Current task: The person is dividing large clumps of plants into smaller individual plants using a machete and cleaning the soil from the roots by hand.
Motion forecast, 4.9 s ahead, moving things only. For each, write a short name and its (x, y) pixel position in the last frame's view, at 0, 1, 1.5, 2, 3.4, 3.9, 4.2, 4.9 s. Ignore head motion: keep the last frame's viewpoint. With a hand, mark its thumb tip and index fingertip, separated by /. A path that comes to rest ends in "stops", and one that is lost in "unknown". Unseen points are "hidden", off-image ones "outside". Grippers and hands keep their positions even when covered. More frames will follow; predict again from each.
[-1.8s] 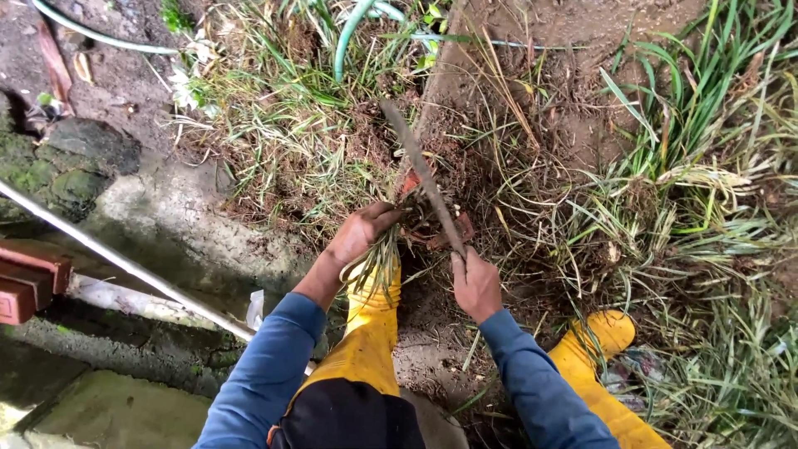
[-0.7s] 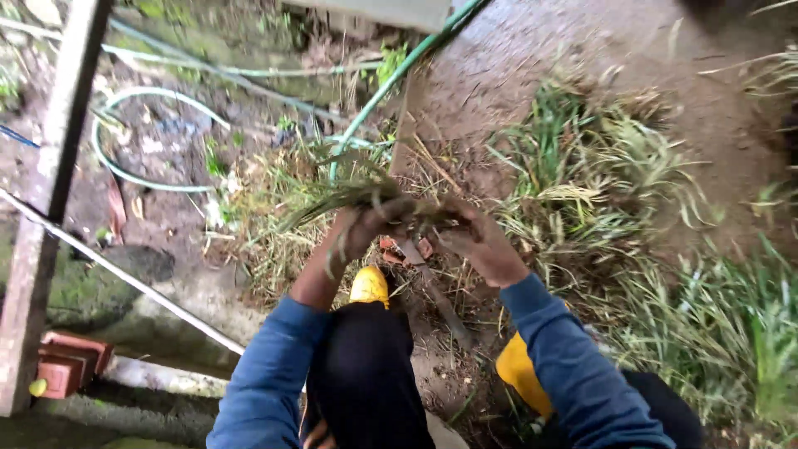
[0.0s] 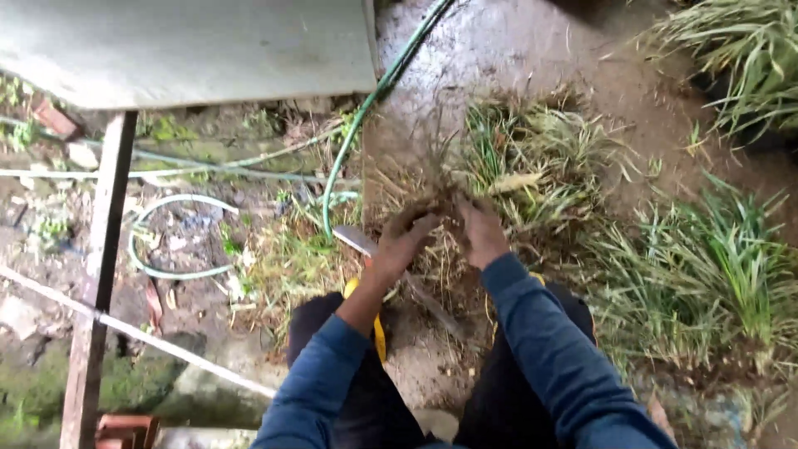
grassy plant tuft with roots: (436, 187) (440, 148) (425, 142) (367, 139) (432, 150) (430, 147) (413, 154) (472, 145)
left hand: (437, 215)/(430, 206) (444, 188)/(450, 178) (433, 182)/(434, 172) (392, 154)/(388, 149) (446, 180)/(439, 177) (455, 176)/(447, 172) (445, 174)/(439, 170) (334, 152)/(336, 156)
right hand: (454, 188)/(453, 188) (445, 182)/(442, 182) (457, 174)/(448, 193) (436, 200)/(437, 221) (480, 164)/(475, 163) (438, 181)/(436, 177) (429, 196)/(431, 189) (473, 173)/(476, 167)

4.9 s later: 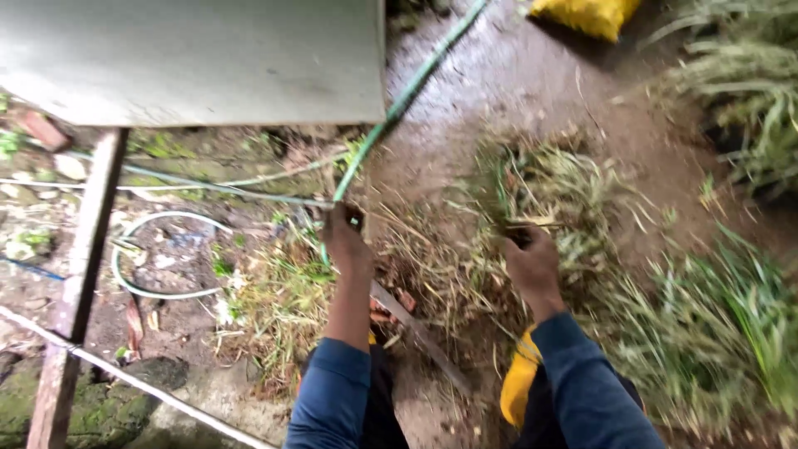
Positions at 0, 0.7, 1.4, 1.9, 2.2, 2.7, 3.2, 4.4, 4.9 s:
grassy plant tuft with roots: (496, 206) (408, 223) (702, 296) outside outside (725, 391) hidden hidden hidden
small grassy plant sprig: hidden hidden hidden hidden hidden hidden hidden (515, 244) (463, 225)
left hand: (344, 203)/(346, 206) (430, 222)/(427, 223) (424, 224)/(418, 218) (457, 249)/(452, 239) (454, 255)/(448, 245) (457, 265)/(444, 252) (462, 264)/(453, 251) (478, 273)/(474, 259) (468, 245)/(473, 245)
right hand: (498, 237)/(500, 229) (447, 276)/(451, 260) (701, 332)/(708, 321) outside outside (689, 424)/(715, 437) (650, 338)/(657, 340) (519, 265)/(523, 257) (479, 260)/(482, 248)

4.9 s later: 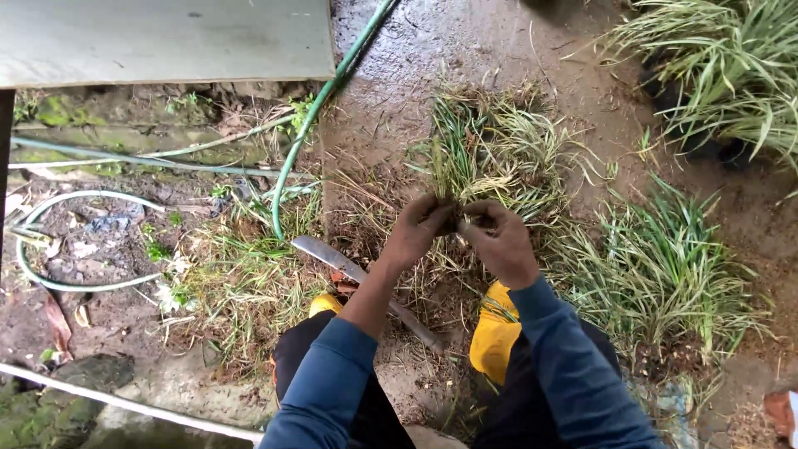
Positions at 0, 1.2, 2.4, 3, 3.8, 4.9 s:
small grassy plant sprig: (443, 185) (423, 177) (445, 196) (432, 191) outside hidden
left hand: (450, 205)/(452, 205) (430, 197)/(436, 202) (441, 225)/(434, 222) (442, 210)/(442, 211) (436, 243)/(429, 227) (441, 263)/(437, 244)
right hand: (461, 221)/(462, 208) (480, 172)/(473, 170) (460, 176)/(464, 165) (469, 179)/(464, 170) (771, 322)/(790, 313) (484, 269)/(495, 243)

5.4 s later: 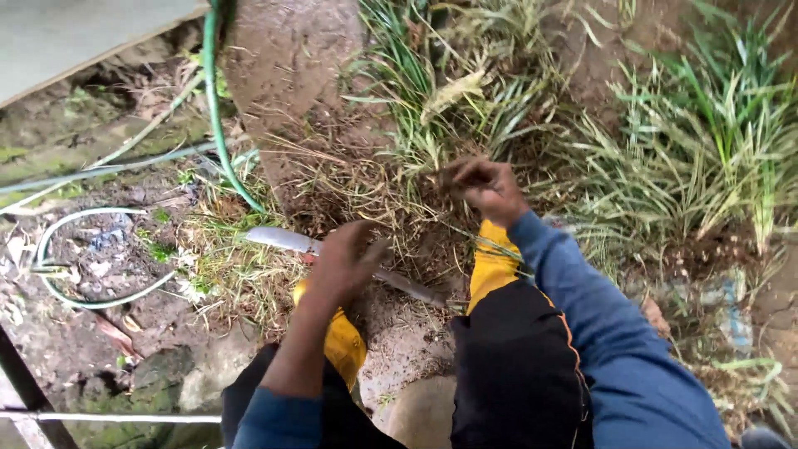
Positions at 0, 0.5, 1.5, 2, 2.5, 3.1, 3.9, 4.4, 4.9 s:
long-leaved plant clump with roots: hidden hidden (503, 127) (478, 142) (457, 131) (348, 142) (229, 221) (274, 169) (185, 204)
left hand: (389, 245)/(380, 226) (446, 244)/(439, 217) (419, 249)/(414, 229) (390, 264)/(380, 242) (370, 283)/(364, 253) (373, 223)/(365, 205) (328, 221)/(340, 205) (281, 193)/(299, 192) (326, 218)/(332, 205)
right hand: (453, 190)/(454, 184) (476, 214)/(479, 204) (650, 213)/(678, 209) (458, 195)/(477, 195) (460, 170)/(470, 167) (397, 158)/(415, 149) (348, 157)/(402, 135) (369, 130)/(374, 144) (346, 137)/(342, 135)

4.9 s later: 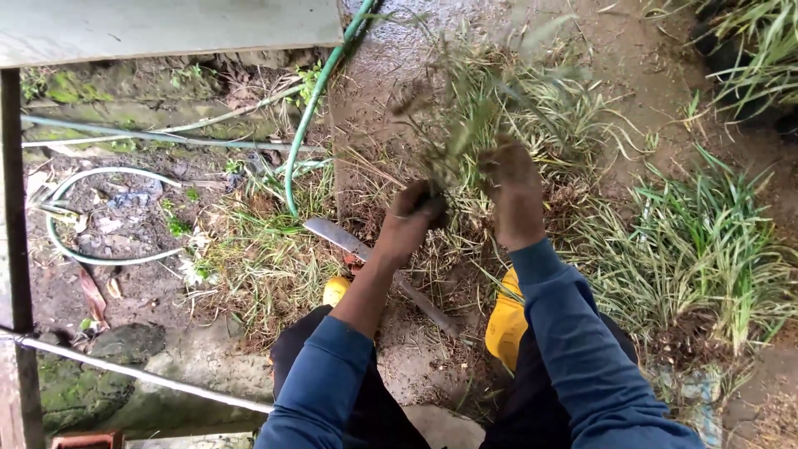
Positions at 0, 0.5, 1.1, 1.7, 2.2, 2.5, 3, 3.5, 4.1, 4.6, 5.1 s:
long-leaved plant clump with roots: (455, 137) (441, 130) (381, 167) (514, 121) (528, 101) (386, 178) (371, 171) (406, 159) (447, 183) (450, 186) (436, 186)
left hand: (443, 202)/(444, 197) (453, 209)/(452, 204) (414, 217)/(414, 176) (349, 161)/(344, 157) (445, 187)/(440, 177) (438, 180)/(430, 177) (399, 174)/(404, 181) (428, 179)/(403, 184) (452, 188)/(424, 182) (484, 206)/(458, 186) (453, 187)/(433, 186)
right hand: (494, 146)/(480, 146) (429, 192)/(432, 182) (437, 207)/(441, 183) (565, 159)/(594, 134) (525, 146)/(547, 136) (436, 205)/(445, 187) (452, 188)/(440, 183) (439, 202)/(437, 191) (469, 224)/(462, 209) (462, 231)/(469, 204) (459, 223)/(468, 200)

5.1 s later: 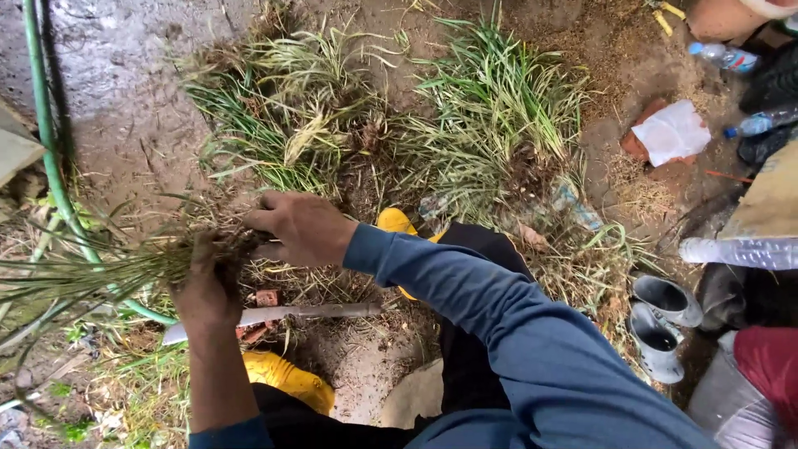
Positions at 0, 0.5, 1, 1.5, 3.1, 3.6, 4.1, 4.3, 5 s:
machete: (274, 313) (274, 313) (274, 313) (274, 313) (274, 313) (274, 313) (178, 278) (272, 235) (260, 261)
long-leaved plant clump with roots: (156, 264) (145, 276) (76, 324) (28, 376) hidden hidden hidden (23, 301) (83, 372)
left hand: (211, 232)/(203, 239) (187, 235)/(187, 242) (147, 282)/(112, 283) (79, 317)/(88, 313) (172, 264)/(159, 254) (180, 248)/(165, 235) (176, 252)/(149, 233) (136, 309)/(105, 286) (137, 348)/(128, 333)
right hand: (258, 250)/(248, 225) (257, 236)/(245, 209) (347, 105)/(359, 108) (296, 201)/(300, 180) unknown

